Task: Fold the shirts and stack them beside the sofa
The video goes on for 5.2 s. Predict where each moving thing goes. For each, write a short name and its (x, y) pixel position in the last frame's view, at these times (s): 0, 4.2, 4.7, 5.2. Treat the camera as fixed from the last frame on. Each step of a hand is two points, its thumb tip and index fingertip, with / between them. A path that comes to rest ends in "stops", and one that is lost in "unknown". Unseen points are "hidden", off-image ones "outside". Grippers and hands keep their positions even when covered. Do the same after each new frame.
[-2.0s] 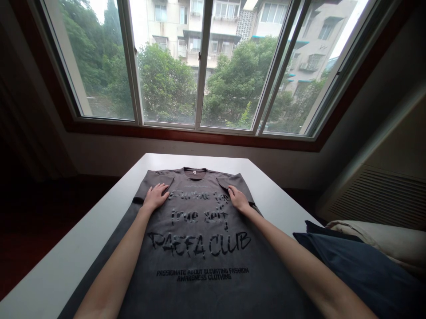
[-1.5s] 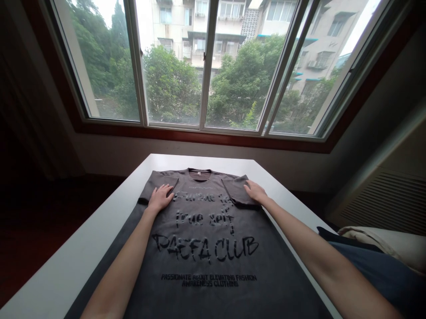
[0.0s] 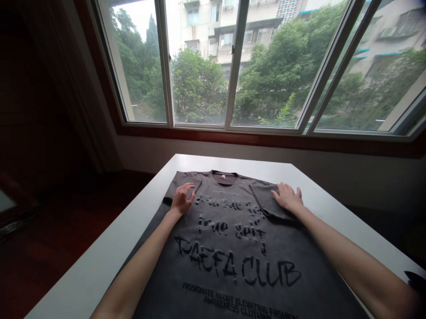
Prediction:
dark gray printed T-shirt: (233, 259) (244, 274) (243, 274) hidden
right hand: (274, 190)/(277, 185) (219, 191)/(218, 182) (221, 191)/(221, 182) (297, 207)/(301, 201)

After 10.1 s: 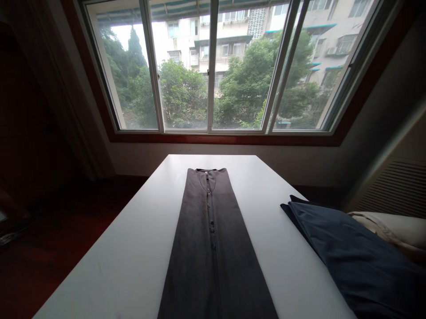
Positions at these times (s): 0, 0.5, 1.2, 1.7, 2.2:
dark gray printed T-shirt: hidden hidden (217, 248) (212, 227) (211, 218)

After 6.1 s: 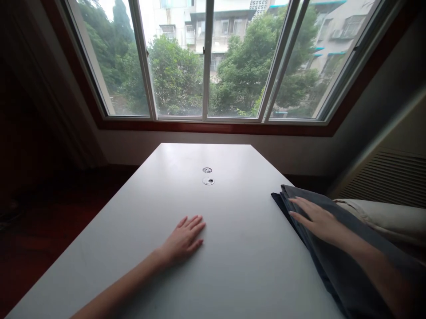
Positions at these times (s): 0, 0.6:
dark gray printed T-shirt: (346, 253) (325, 238)
left hand: (203, 241)/(207, 225) (191, 207)/(189, 190)
right hand: (275, 208)/(274, 199) (214, 209)/(221, 190)

